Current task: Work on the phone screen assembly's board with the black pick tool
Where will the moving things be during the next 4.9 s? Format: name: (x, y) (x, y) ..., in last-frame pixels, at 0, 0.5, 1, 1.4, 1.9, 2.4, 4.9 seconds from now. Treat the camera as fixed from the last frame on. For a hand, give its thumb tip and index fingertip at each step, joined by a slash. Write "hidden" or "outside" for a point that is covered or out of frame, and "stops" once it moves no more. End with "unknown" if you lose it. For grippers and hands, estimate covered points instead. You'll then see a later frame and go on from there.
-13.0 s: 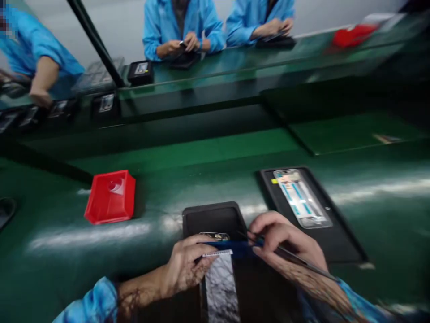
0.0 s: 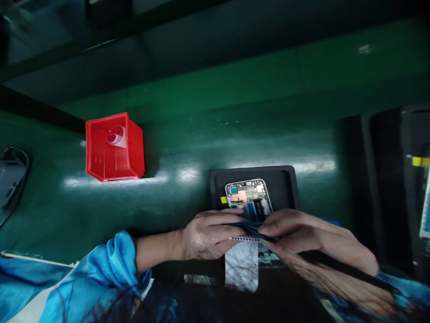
black pick tool: (326, 262) (324, 265) (353, 224) (342, 197) (342, 201) (338, 209) (323, 273)
left hand: (244, 241)/(245, 234) (245, 240)/(244, 234) (246, 239)/(244, 236) (239, 251)/(243, 242) (242, 255)/(243, 240) (243, 254)/(244, 240) (249, 242)/(242, 239)
right hand: (272, 245)/(280, 257) (269, 246)/(277, 256) (287, 213)/(314, 227) (282, 191)/(302, 201) (284, 192)/(300, 205) (283, 196)/(298, 211) (275, 251)/(293, 273)

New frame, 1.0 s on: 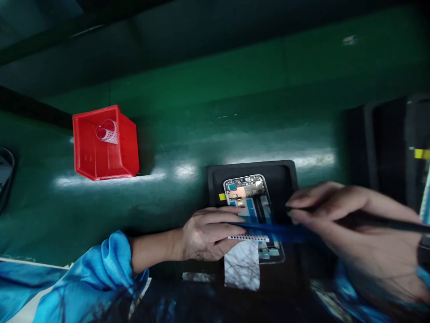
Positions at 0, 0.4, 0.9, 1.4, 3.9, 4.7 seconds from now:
black pick tool: (356, 220) (344, 191) (343, 196) (339, 205) (326, 272) (328, 190)
left hand: (244, 238)/(243, 233) (237, 249)/(242, 240) (241, 253)/(242, 238) (242, 252)/(242, 237) (248, 239)/(241, 237) (250, 241)/(243, 236)
right hand: (286, 210)/(315, 223) (281, 187)/(302, 197) (283, 188)/(300, 201) (282, 191)/(298, 207) (275, 250)/(294, 273) (274, 182)/(293, 189)

